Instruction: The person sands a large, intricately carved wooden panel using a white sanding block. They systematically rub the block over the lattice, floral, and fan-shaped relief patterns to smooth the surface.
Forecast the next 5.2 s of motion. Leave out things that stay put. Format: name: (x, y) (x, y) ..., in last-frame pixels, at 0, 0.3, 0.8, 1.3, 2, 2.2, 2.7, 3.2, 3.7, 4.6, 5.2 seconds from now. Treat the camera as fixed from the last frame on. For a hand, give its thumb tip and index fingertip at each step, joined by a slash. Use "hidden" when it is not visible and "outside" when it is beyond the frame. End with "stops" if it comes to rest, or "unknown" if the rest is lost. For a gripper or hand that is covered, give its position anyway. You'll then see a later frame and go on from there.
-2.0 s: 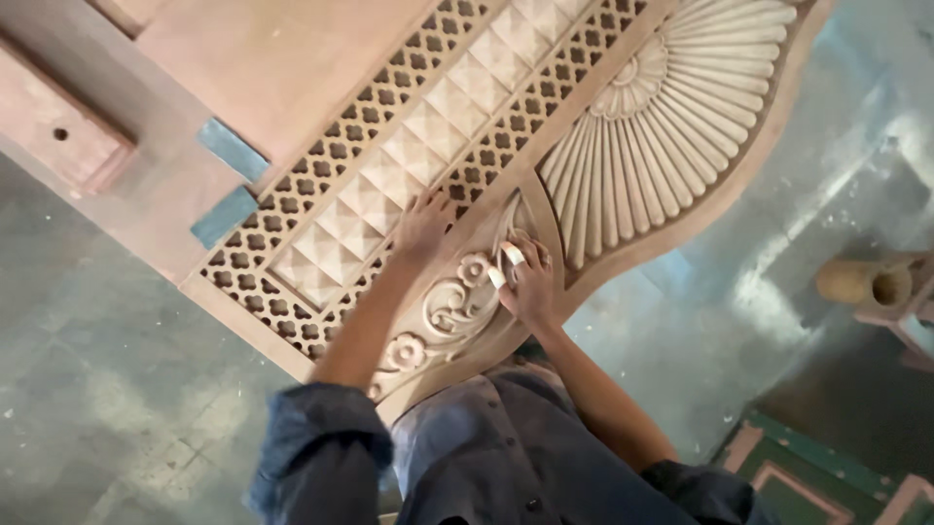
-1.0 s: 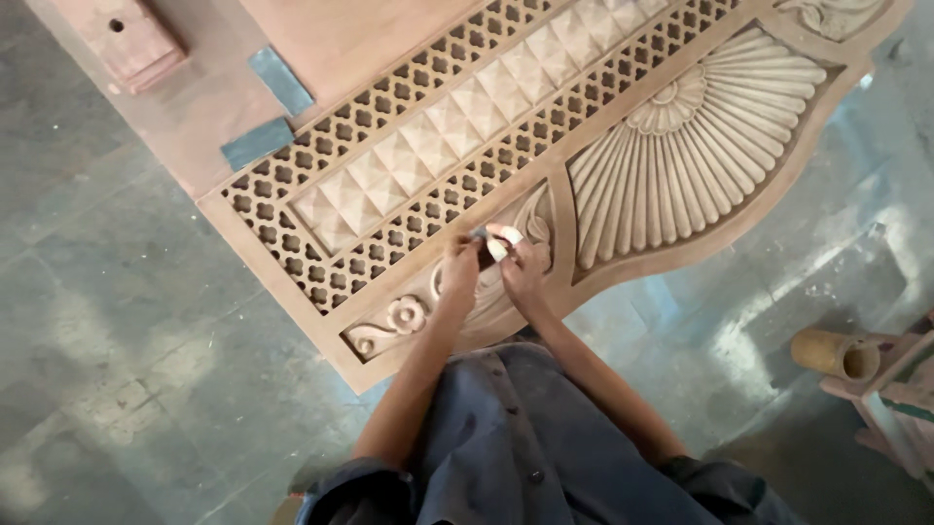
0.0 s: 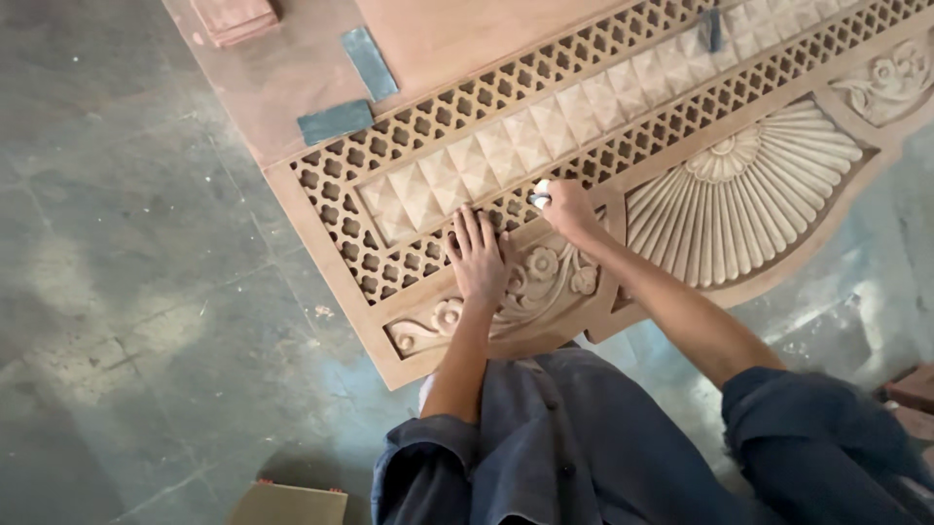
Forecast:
small folded dark gray sandpaper piece: (540, 197) (538, 199) (541, 199) (528, 198) (545, 188) (548, 192) (543, 191) (538, 190) (542, 188) (539, 183) (531, 175)
right hand: (542, 198)/(536, 192) (540, 199)/(538, 200) (548, 192)/(540, 193) (539, 206)/(539, 205) (547, 190)/(540, 193) (550, 192)/(544, 190) (536, 197)/(536, 183) (550, 200)/(550, 195) (546, 193)/(548, 192) (536, 188)/(543, 190) (539, 172)/(534, 174)

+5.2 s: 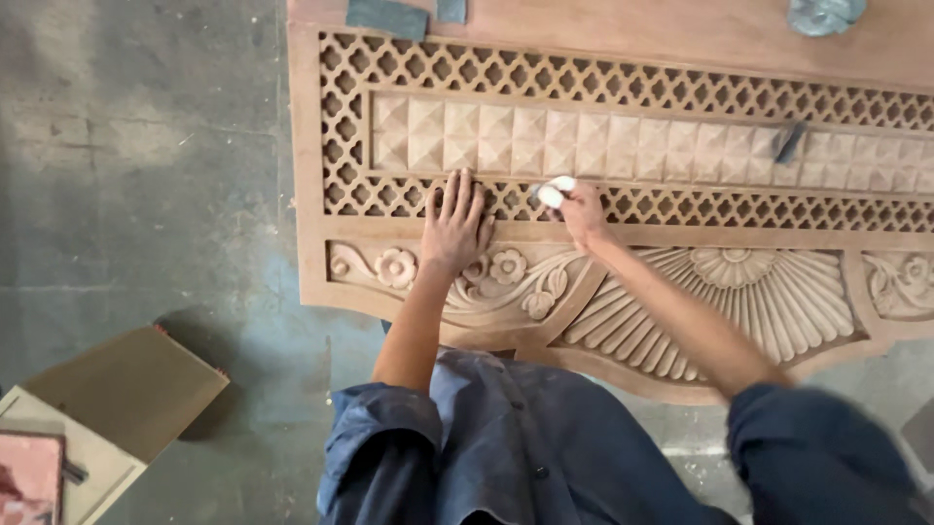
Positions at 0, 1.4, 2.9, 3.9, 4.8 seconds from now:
small folded dark gray sandpaper piece: (539, 193) (541, 197) (529, 183) (570, 178) (553, 219)
left hand: (491, 220)/(479, 186) (487, 223)/(476, 184) (485, 209)/(470, 172) (489, 205)/(475, 167) (491, 207)/(477, 168)
right hand: (547, 194)/(541, 193) (539, 192)/(541, 206) (534, 193)/(533, 186) (577, 182)/(567, 185) (550, 224)/(543, 227)

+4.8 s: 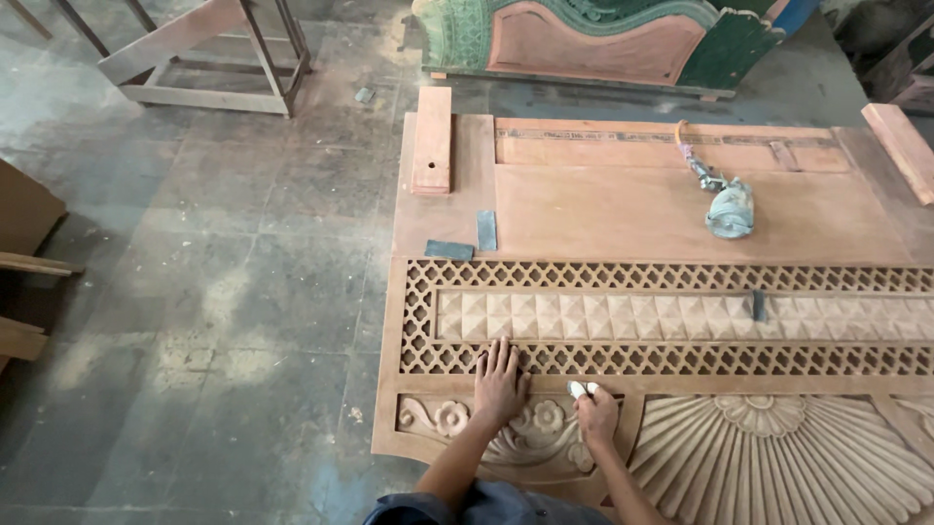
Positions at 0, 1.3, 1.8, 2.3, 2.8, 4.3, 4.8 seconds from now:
left hand: (527, 374)/(513, 345) (526, 369)/(510, 338) (525, 370)/(511, 339) (525, 368)/(509, 339) (566, 403)/(562, 368) (578, 401)/(569, 371) (570, 396)/(557, 368)
right hand: (581, 392)/(576, 396) (575, 384)/(571, 384) (577, 387)/(572, 385) (575, 385)/(573, 385) (578, 380)/(581, 379) (590, 377)/(589, 379) (587, 379)/(591, 381)

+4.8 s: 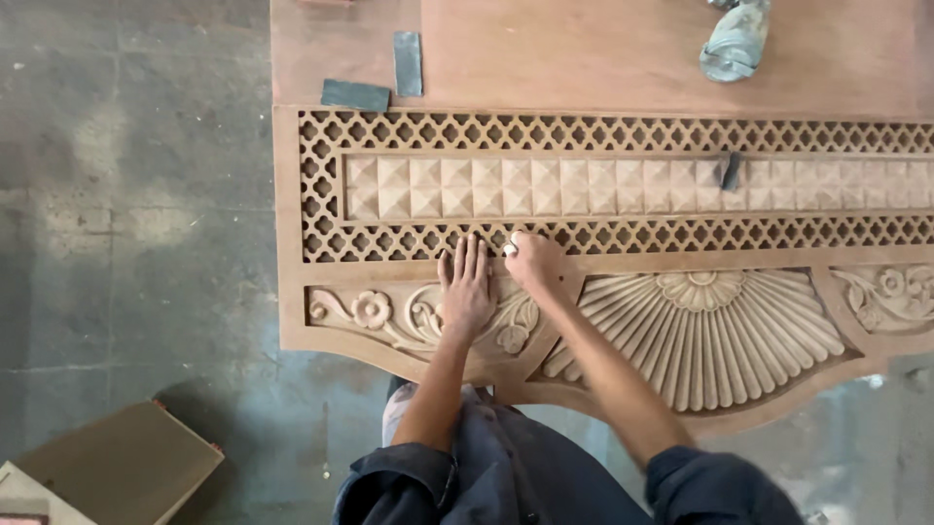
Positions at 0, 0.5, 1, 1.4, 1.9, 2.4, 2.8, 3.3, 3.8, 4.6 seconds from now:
small folded dark gray sandpaper piece: (511, 246) (541, 245) (525, 232) (517, 251) (493, 280) (435, 243) hidden hidden hidden (366, 246)
left hand: (491, 271)/(480, 240) (488, 276)/(478, 243) (488, 276)/(479, 244) (493, 272)/(486, 256) (488, 285)/(479, 276) (437, 259)/(440, 248) (441, 259)/(445, 247) (440, 260)/(441, 253) (428, 252)/(435, 248) (376, 247)/(375, 245)
right hand: (515, 247)/(519, 248) (545, 251)/(539, 241) (533, 239)/(532, 235) (520, 259)/(519, 252) (496, 292)/(495, 267) (493, 289)/(490, 273) (532, 300)/(529, 289) (543, 311)/(538, 302) (546, 298)/(539, 287) (451, 265)/(444, 226)

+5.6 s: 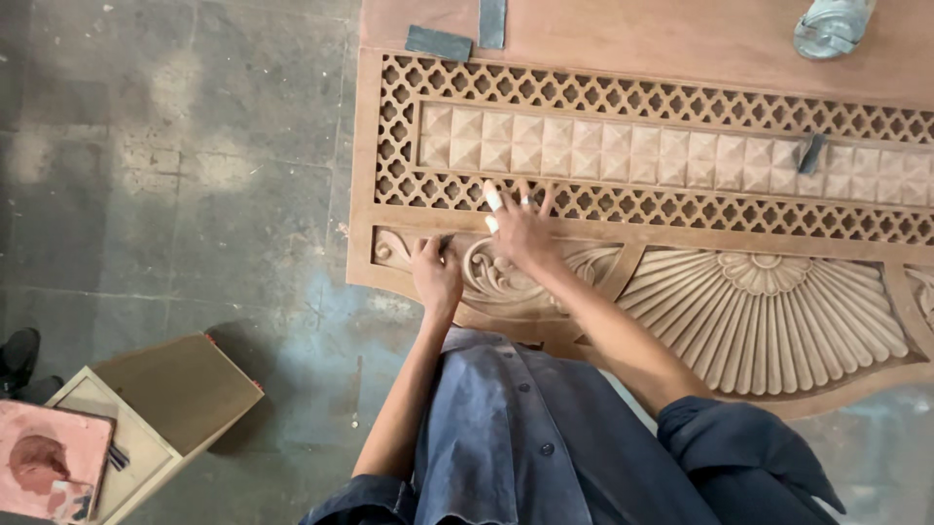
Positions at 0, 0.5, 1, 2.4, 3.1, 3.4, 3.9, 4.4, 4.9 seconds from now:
small folded dark gray sandpaper piece: (444, 244) (496, 193) (496, 192) hidden (519, 224) (514, 240) (528, 261) (534, 271) (548, 254)
left hand: (450, 246)/(448, 238) (495, 213)/(499, 200) (489, 198)/(493, 193) (494, 226)/(505, 203) (518, 222)/(522, 214) (512, 240)/(511, 221) (520, 257)/(513, 236) (537, 280)/(539, 284) (534, 253)/(544, 258)
right hand: (497, 223)/(491, 192) (545, 229)/(567, 194) (548, 249)/(563, 214) (547, 252)/(562, 215) (541, 247)/(560, 210) (544, 239)/(554, 212) (540, 262)/(533, 250) (544, 273)/(541, 262) (557, 261)/(548, 242)

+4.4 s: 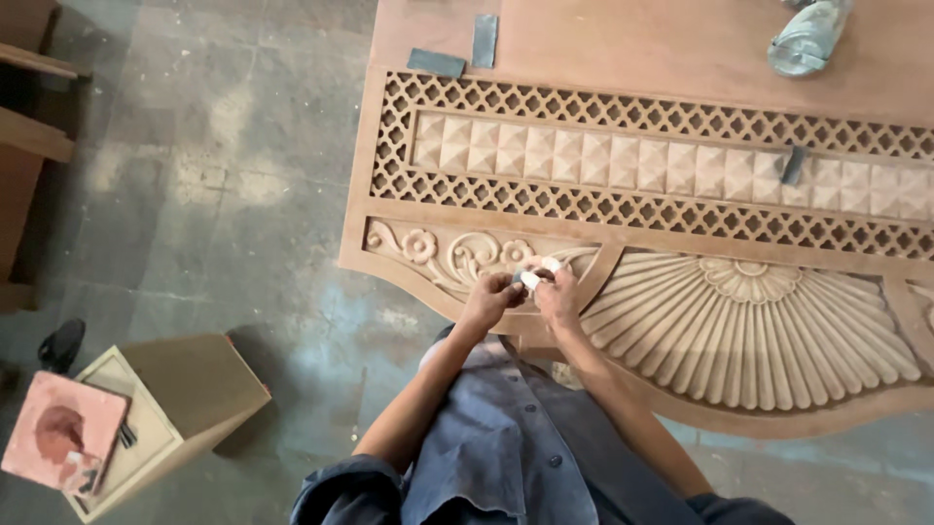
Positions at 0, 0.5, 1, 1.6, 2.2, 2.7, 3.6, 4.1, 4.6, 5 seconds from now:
small folded dark gray sandpaper piece: (520, 280) (531, 262) (493, 152) (560, 221) (545, 205) (547, 216) (554, 221) (551, 231) (559, 235) hidden
left hand: (523, 289)/(526, 294) (519, 262)/(529, 268) (485, 155)/(489, 156) (511, 143)/(506, 149) (515, 160)/(511, 152) (497, 185)/(484, 172) (497, 185)/(482, 173) stops
right hand: (528, 281)/(525, 271) (538, 268)/(530, 250) (493, 161)/(495, 148) (561, 226)/(554, 210) (557, 211)/(544, 196) (555, 222)/(552, 210) (558, 228)/(561, 222) (554, 237)/(555, 236) (562, 233)/(563, 239) (557, 234)/(556, 229)

